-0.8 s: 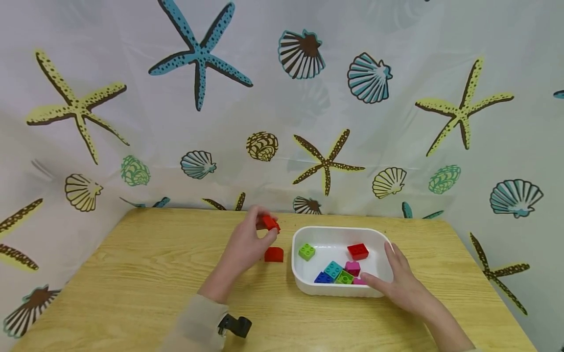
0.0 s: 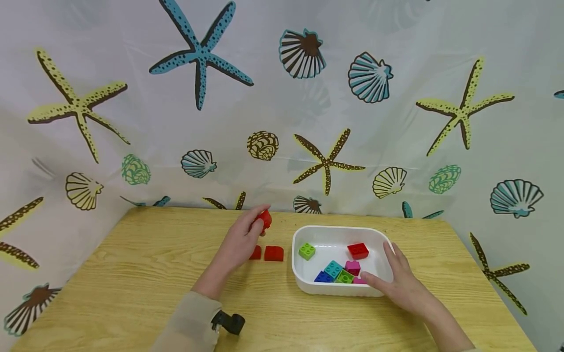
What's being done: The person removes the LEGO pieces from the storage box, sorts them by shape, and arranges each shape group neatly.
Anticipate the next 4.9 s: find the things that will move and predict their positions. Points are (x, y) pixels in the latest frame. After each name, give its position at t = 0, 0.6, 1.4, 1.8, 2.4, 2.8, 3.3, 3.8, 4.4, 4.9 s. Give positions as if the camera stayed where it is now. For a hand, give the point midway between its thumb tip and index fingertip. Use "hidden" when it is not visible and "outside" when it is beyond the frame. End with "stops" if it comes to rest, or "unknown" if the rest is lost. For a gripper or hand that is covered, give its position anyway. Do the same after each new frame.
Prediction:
red curved LEGO brick: (264, 219) (260, 222) (249, 220) (239, 226) (227, 240) (226, 246) (228, 249) stops
left hand: (254, 209) (255, 216) (243, 216) (231, 220) (220, 233) (219, 239) (220, 241) (221, 243) (221, 244) (222, 233)

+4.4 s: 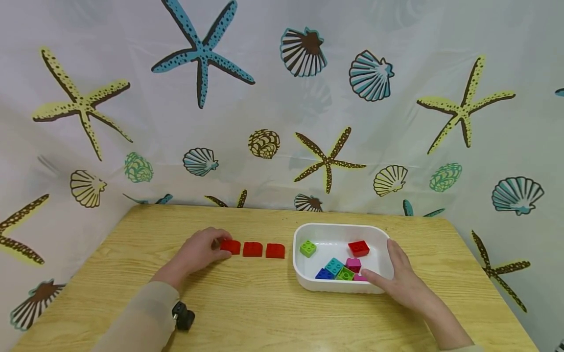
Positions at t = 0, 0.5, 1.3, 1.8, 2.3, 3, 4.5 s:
left hand: (223, 241) (224, 231) (258, 218) (289, 222) (317, 228) (333, 232) (342, 236)

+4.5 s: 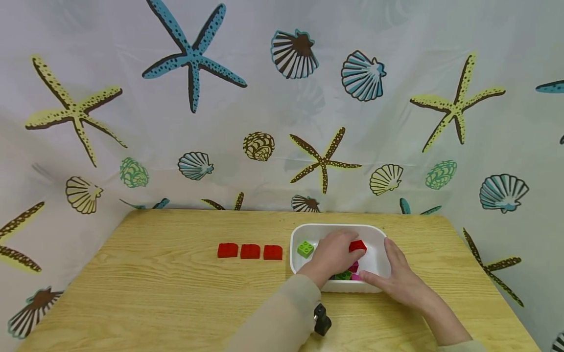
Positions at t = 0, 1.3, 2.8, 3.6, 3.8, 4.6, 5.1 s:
red curved LEGO brick: (357, 247) (357, 248) (349, 243) (336, 234) (328, 234) (312, 236) (310, 235)
left hand: (339, 237) (335, 241) (328, 236) (314, 230) (307, 230) (296, 230) (295, 226)

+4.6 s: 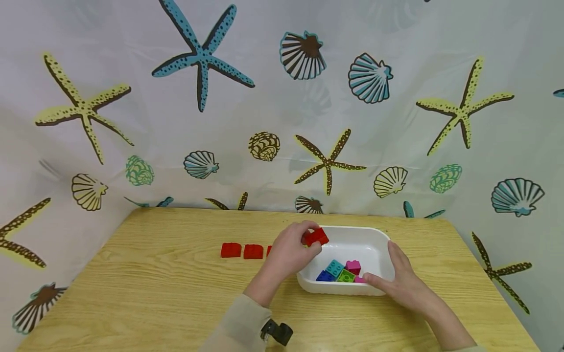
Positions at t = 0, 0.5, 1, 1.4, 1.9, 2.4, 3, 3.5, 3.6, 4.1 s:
red curved LEGO brick: (316, 237) (314, 235) (305, 237) (291, 233) (264, 234) (235, 236) (213, 240) (207, 243) stops
left hand: (300, 230) (299, 227) (290, 231) (278, 226) (250, 229) (225, 229) (205, 233) (199, 237) stops

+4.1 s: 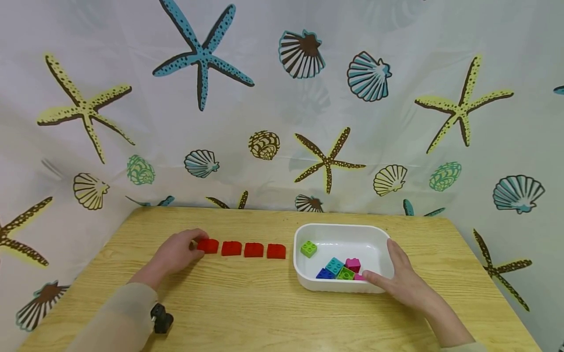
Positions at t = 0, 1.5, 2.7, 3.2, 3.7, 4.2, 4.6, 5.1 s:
left hand: (200, 240) (202, 238) (259, 219) (294, 232) (316, 243) (321, 250) (320, 252) (319, 255)

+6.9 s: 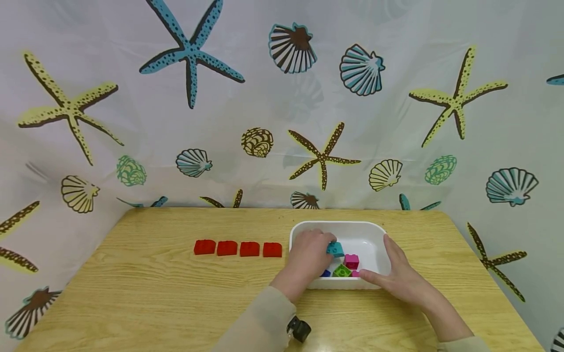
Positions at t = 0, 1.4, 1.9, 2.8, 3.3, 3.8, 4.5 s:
turquoise curved LEGO brick: (334, 249) (301, 236) (277, 230) (215, 231) (192, 232) (178, 238) (177, 245)
left hand: (314, 241) (283, 230) (260, 226) (204, 226) (184, 227) (172, 231) (171, 238)

